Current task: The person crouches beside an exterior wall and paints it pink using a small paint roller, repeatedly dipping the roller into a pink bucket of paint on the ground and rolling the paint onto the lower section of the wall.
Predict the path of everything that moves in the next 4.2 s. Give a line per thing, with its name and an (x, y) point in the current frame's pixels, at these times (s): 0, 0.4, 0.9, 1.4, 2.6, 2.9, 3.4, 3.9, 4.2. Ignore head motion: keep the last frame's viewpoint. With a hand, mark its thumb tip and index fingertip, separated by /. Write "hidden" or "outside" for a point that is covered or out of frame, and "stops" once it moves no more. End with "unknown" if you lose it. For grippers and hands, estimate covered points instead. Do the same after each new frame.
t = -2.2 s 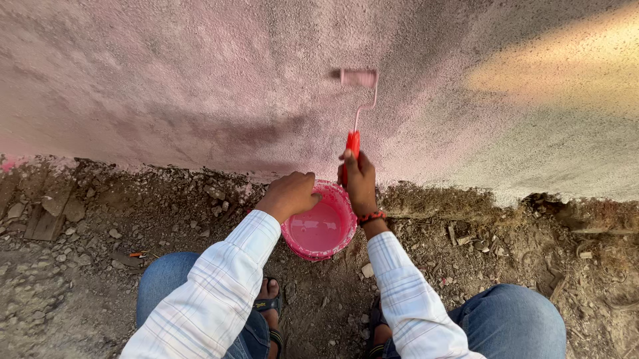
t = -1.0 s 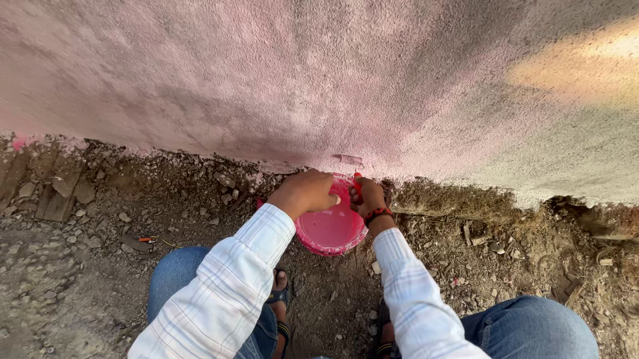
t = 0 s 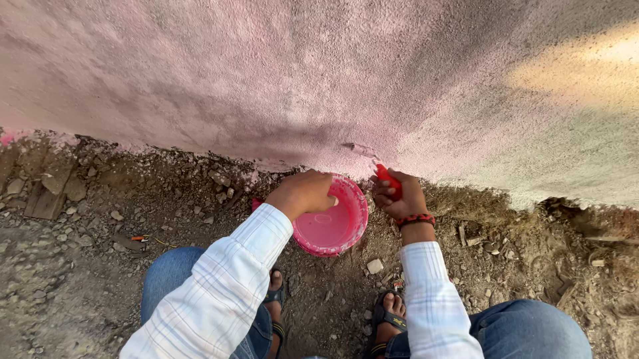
small paint roller with red handle: (379, 168) (366, 176) (380, 176) (381, 173) (382, 167) (402, 152) (396, 160) (447, 70) (408, 143)
left hand: (334, 204)/(322, 190) (332, 204)/(322, 188) (332, 207)/(322, 184) (331, 204)/(322, 191) (332, 185)/(321, 194) (338, 173)/(336, 178) (348, 150)/(358, 164) (330, 151)/(339, 138) (331, 142)/(334, 158)
right hand: (386, 164)/(373, 169) (371, 167)/(360, 173) (388, 171)/(375, 171) (387, 165)/(377, 166) (390, 163)/(380, 166) (409, 162)/(393, 168) (392, 176)/(381, 179) (445, 106)/(429, 110) (406, 156)/(389, 163)

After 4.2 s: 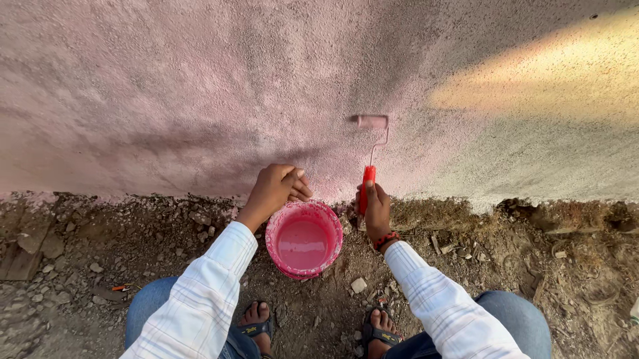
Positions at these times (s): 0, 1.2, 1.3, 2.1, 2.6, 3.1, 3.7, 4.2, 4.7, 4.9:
small paint roller with red handle: (370, 165) (421, 75) (401, 121) (403, 108) (384, 133) (357, 201) (342, 221) (330, 237) (342, 241) (339, 238)
left hand: (300, 170)/(305, 184) (304, 173)/(306, 180) (306, 177)/(307, 181) (309, 177)/(309, 179) (305, 173)/(305, 175) (298, 159)/(298, 158) (318, 165)/(316, 165) (314, 166)/(313, 165) (307, 170)/(307, 168) (308, 169)/(307, 168)
right hand: (370, 176)/(357, 185) (419, 98)/(402, 124) (399, 132)/(386, 155) (402, 121)/(386, 147) (380, 149)/(368, 170) (363, 207)/(380, 228) (304, 236)/(308, 241) (331, 239)/(339, 237) (345, 245)/(351, 241) (345, 241)/(346, 235)

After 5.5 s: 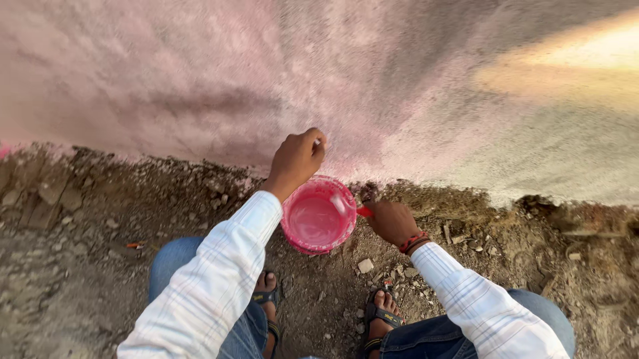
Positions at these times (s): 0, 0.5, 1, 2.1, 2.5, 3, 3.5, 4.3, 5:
small paint roller with red handle: (358, 210) (458, 77) (427, 87) (391, 129) (423, 54) (378, 141) (399, 98) (392, 128) (399, 143)
left hand: (322, 145)/(321, 142) (424, 180)/(420, 145) (455, 191)/(429, 127) (425, 208)/(390, 154) (462, 174)/(428, 99) (409, 209)/(378, 160) (424, 190)/(399, 136) (414, 203)/(395, 158) (417, 214)/(401, 167)
right hand: (360, 210)/(363, 208) (454, 122)/(462, 97) (411, 135)/(411, 122) (385, 157)/(381, 152) (423, 104)/(416, 99) (372, 167)/(366, 167) (397, 140)/(386, 141) (388, 156)/(375, 162) (396, 160)/(381, 171)

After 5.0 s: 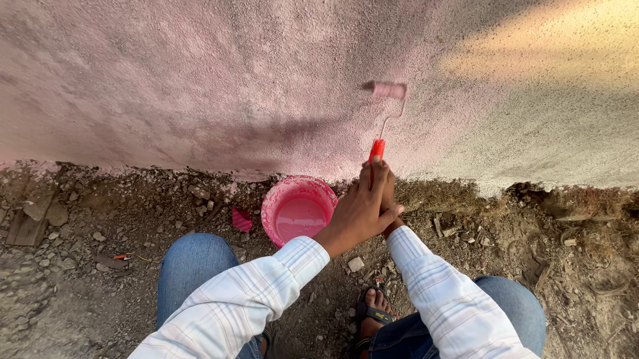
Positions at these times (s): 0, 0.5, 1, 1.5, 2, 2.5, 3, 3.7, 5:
small paint roller with red handle: (380, 139) (379, 142) (373, 175) (370, 177) (363, 190) (359, 197) (357, 194) (352, 193) (350, 185)
left hand: (400, 209)/(381, 163) (399, 222)/(378, 177) (399, 235)/(379, 194) (396, 250)/(376, 205) stops
right hand: (378, 156)/(364, 168) (380, 155)/(369, 169) (372, 195)/(365, 196) (376, 203)/(365, 204) (371, 209)/(359, 209) (371, 211)/(357, 210) (367, 215)/(354, 213) (370, 214)/(354, 212) (347, 183)/(343, 193)

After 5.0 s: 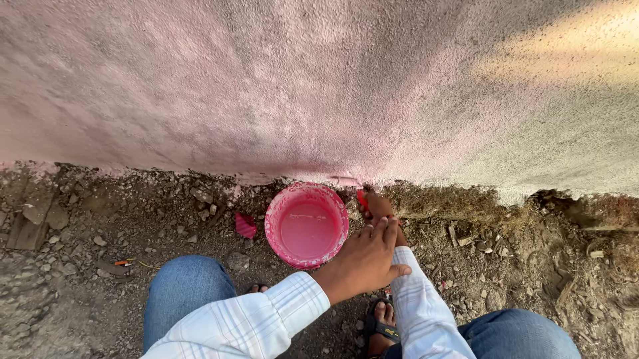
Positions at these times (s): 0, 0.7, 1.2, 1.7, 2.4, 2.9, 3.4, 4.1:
right hand: (357, 190)/(352, 200) (362, 190)/(361, 209) (349, 193)/(361, 206) (349, 187)/(359, 211) (349, 196)/(359, 216) stops

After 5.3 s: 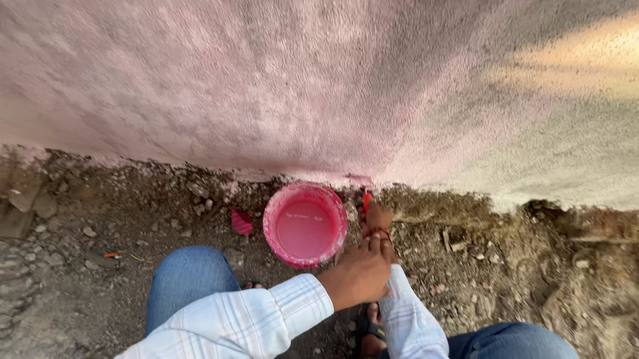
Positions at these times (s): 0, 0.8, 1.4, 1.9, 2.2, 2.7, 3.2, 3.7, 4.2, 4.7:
small paint roller with red handle: (366, 193) (374, 190) (423, 136) (439, 127) (407, 147) (437, 93) (401, 128) (437, 75) outside outside
left hand: (389, 291)/(382, 239) (386, 311)/(384, 248) outside/(468, 248) outside/(459, 259) (468, 325)/(416, 241) (494, 325)/(441, 219) (440, 356)/(412, 293) outside/(414, 315) (486, 315)/(472, 224) (508, 288)/(487, 182)
right hand: (365, 186)/(359, 198) (377, 186)/(369, 185) (441, 144)/(430, 145) (439, 150)/(420, 147) (403, 161)/(387, 166) (432, 118)/(411, 128) (395, 138)/(382, 160) (428, 90)/(410, 122) (480, 19)/(441, 67) (482, 14)/(443, 63)

